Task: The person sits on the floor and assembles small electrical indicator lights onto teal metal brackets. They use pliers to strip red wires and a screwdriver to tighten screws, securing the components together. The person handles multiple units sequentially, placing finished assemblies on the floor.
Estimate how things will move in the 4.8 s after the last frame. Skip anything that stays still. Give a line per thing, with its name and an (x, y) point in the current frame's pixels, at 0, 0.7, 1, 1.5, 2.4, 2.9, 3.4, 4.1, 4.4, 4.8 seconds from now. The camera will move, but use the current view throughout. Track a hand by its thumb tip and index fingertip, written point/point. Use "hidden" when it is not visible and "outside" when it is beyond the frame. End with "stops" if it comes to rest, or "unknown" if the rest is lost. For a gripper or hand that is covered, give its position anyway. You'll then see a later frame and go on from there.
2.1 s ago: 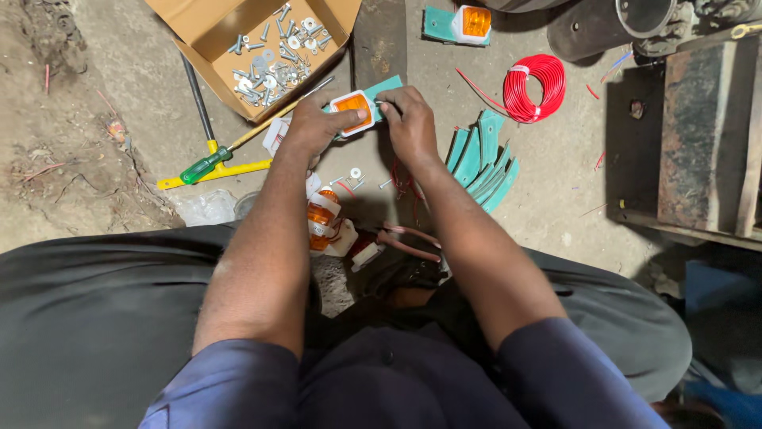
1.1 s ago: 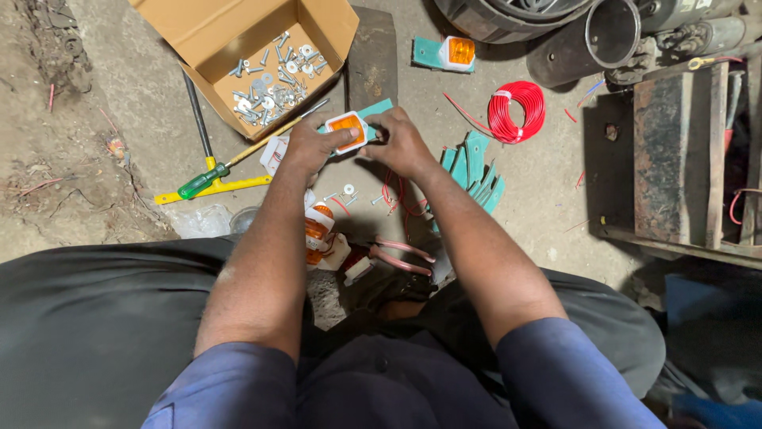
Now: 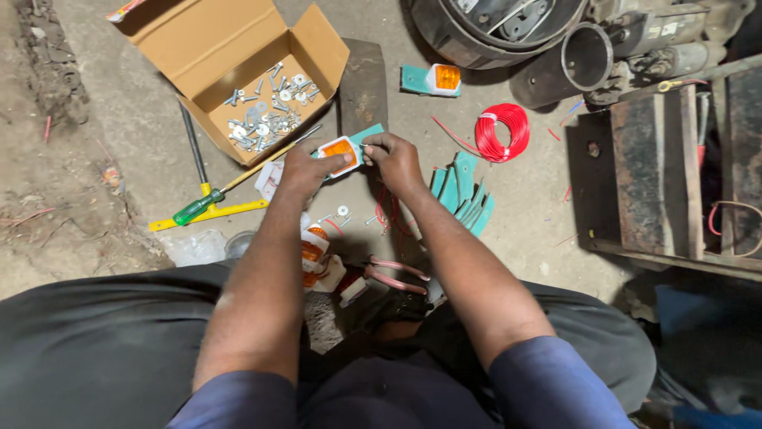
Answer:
amber indicator light on teal bracket: (346, 151) (342, 151) (342, 151) (331, 165) (309, 173) (318, 158) (318, 165) (313, 180) (326, 198) (385, 243)
pink-handled pliers: (380, 272) (380, 272) (380, 272) (356, 281) (351, 208) (340, 178) (350, 168) (348, 251) (356, 254) (356, 254)
left hand: (348, 162)/(341, 148) (346, 161)/(337, 146) (345, 160)/(338, 146) (330, 175)/(319, 156) (308, 181)/(300, 166) (318, 162)/(312, 153) (316, 167)/(313, 160) (312, 186)/(308, 176) (324, 208)/(323, 193) (356, 225)/(357, 217)
right hand: (365, 147)/(362, 143) (354, 150)/(353, 144) (353, 147)/(353, 141) (355, 257)/(362, 248) (340, 218)/(341, 205) (338, 177)/(334, 179) (343, 177)/(346, 173) (333, 267)/(350, 262) (339, 241)/(343, 233) (376, 237)/(374, 229)

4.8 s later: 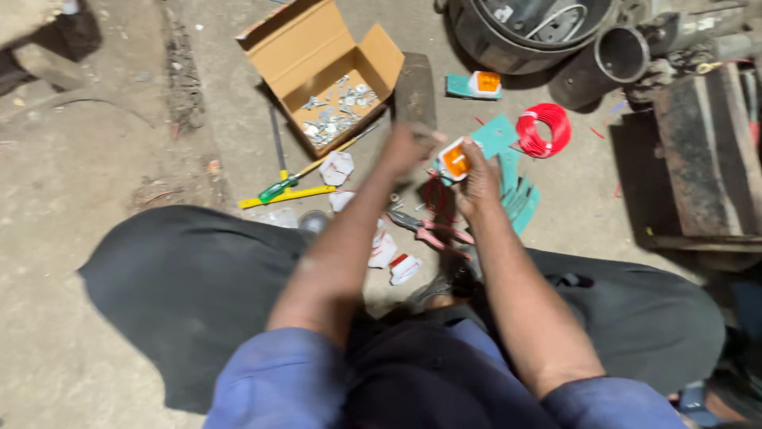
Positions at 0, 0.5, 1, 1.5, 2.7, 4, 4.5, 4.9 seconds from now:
amber indicator light on teal bracket: (472, 150) (496, 86) (466, 118) (547, 99) (592, 78) (567, 100) (569, 75) (556, 71)
green-handled screwdriver with yellow shaft: (317, 163) (310, 160) (319, 150) (310, 139) (451, 171) (471, 184) (457, 165) (463, 158)
left hand: (441, 137)/(441, 132) (298, 159)/(283, 152) (314, 155)/(311, 156) (336, 153)/(326, 156) (478, 223)/(459, 202) (476, 232)/(468, 209) (429, 201)/(428, 177) (420, 173)/(417, 152)
right hand: (464, 138)/(459, 140) (472, 94)/(511, 77) (449, 115)/(467, 113) (522, 110)/(547, 98) (560, 83)/(593, 72) (538, 104)/(571, 100) (535, 81)/(571, 70) (522, 74)/(563, 62)

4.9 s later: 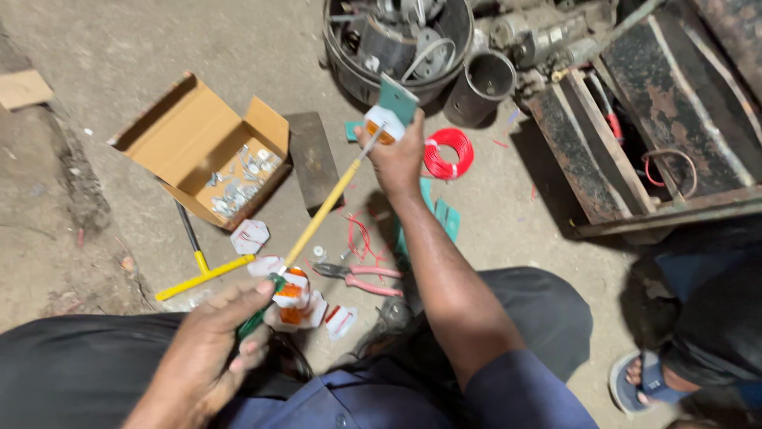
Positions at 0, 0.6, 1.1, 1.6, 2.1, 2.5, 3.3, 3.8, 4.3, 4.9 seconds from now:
amber indicator light on teal bracket: (388, 117) (364, 137) (338, 170) (343, 161) (342, 155) (345, 154) (350, 153) (352, 158) (354, 164) (339, 161)
green-handled screwdriver with yellow shaft: (310, 231) (280, 217) (215, 282) (215, 282) (215, 282) (215, 282) (215, 282) hidden hidden (256, 251)
left hand: (242, 271)/(238, 245) (233, 285)/(227, 255) (387, 246)/(346, 184) (381, 195)/(398, 152) (449, 166)/(433, 108) (441, 69)/outside (422, 123)/(327, 5) (419, 113)/outside (389, 123)/outside (197, 328)/(188, 286)
right hand: (355, 127)/(393, 106) (337, 151)/(371, 127) (335, 178)/(330, 168) (332, 174)/(310, 159) (346, 181)/(323, 173) (336, 165)/(323, 148) (332, 166)/(326, 152) (331, 161)/(333, 142) (327, 162)/(352, 135) (314, 174)/(346, 147)

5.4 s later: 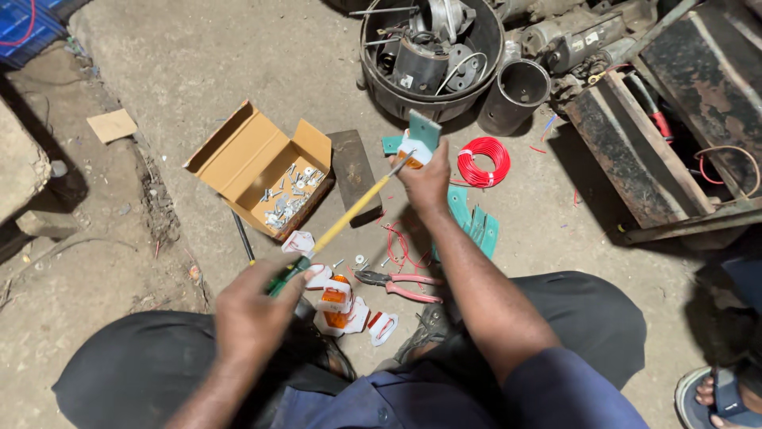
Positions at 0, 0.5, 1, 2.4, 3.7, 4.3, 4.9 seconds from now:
amber indicator light on teal bracket: (417, 145) (424, 138) (431, 135) (433, 130) (401, 176) (405, 154) (401, 160)
green-handled screwdriver with yellow shaft: (333, 230) (353, 231) (340, 208) (362, 213) (332, 235) (330, 202) (330, 210)
left hand: (301, 285)/(289, 264) (326, 270)/(332, 258) (296, 261)/(314, 234) (335, 248)/(322, 229) (304, 277)/(310, 255) (304, 258)/(312, 228) (313, 267)/(308, 243)
right hand: (390, 157)/(419, 135) (397, 149)/(426, 126) (405, 143)/(437, 126) (409, 144)/(438, 122) (384, 189)/(407, 167) (387, 170)/(408, 143) (383, 173)/(406, 149)

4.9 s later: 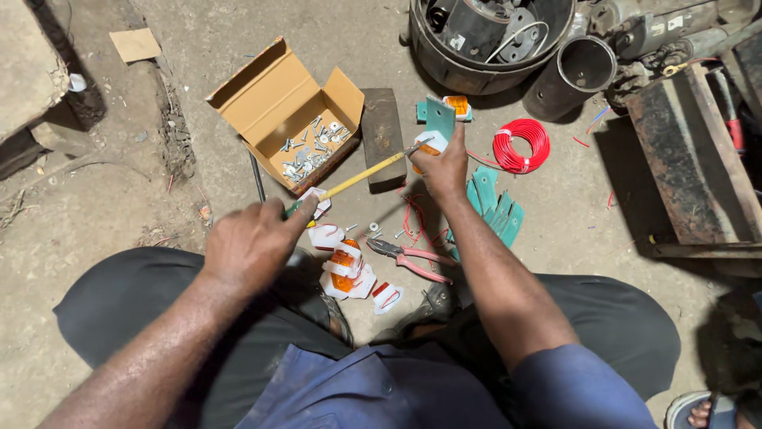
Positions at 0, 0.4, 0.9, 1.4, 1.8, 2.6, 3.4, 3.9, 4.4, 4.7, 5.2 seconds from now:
amber indicator light on teal bracket: (433, 137) (436, 127) (441, 132) (451, 120) (455, 114) (464, 116) (464, 109) (463, 122) (462, 128) (455, 135) (440, 148)
green-handled screwdriver with yellow shaft: (346, 184) (361, 198) (359, 198) (367, 193) (380, 195) (361, 185) (377, 193) (378, 216) (379, 220) (372, 221) (357, 227)
left hand: (319, 245)/(317, 218) (326, 242)/(319, 218) (328, 245)/(322, 216) (338, 241)/(343, 211) (342, 242)/(342, 224) (312, 245)/(318, 214) (333, 234)/(332, 229) (333, 238)/(333, 227) (333, 272)/(334, 242) (338, 270)/(346, 243) (332, 261)/(329, 240)
right hand: (411, 149)/(440, 125) (412, 141)/(451, 110) (416, 145)/(455, 111) (424, 133)/(462, 111) (427, 126)/(463, 108) (432, 124)/(472, 105) (433, 124)/(471, 102) (430, 139)/(465, 117) (432, 148)/(464, 125) (427, 151)/(458, 123) (414, 163)/(445, 142)

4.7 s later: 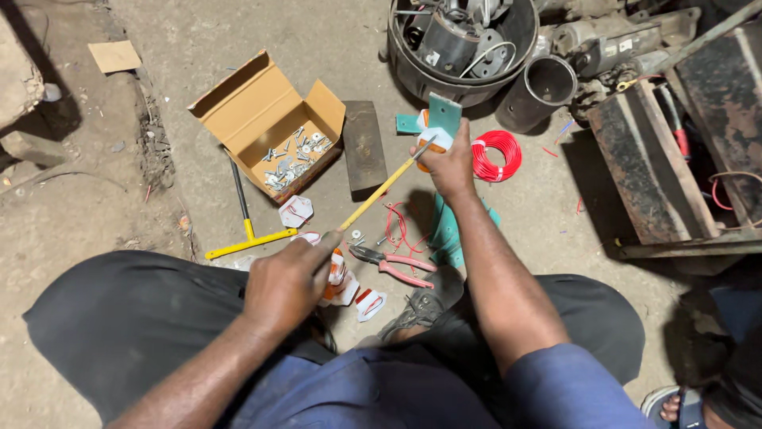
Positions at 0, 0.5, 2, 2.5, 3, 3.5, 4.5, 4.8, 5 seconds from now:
amber indicator light on teal bracket: (437, 133) (423, 147) (437, 149) (380, 135) (312, 71) (253, 13) (262, 25) (273, 32) (278, 30)
green-handled screwdriver with yellow shaft: (360, 212) (345, 217) (356, 114) (362, 81) (279, 27) (335, 148) (382, 134) (363, 148) (356, 143)
left hand: (326, 261)/(334, 234) (321, 251)/(317, 230) (369, 168)/(366, 139) (399, 178)/(351, 114) (327, 79)/(297, 71) (276, 31)/(229, 11) (291, 26)/(258, 1) (297, 51)/(264, 21) (298, 52)/(274, 13)
right hand: (411, 149)/(439, 123) (398, 162)/(428, 141) (467, 132)/(440, 123) (413, 123)/(381, 120) (298, 112)/(287, 103) (345, 175)/(340, 187) (395, 209)/(410, 190) (380, 216)/(394, 202) (374, 211)/(389, 194)

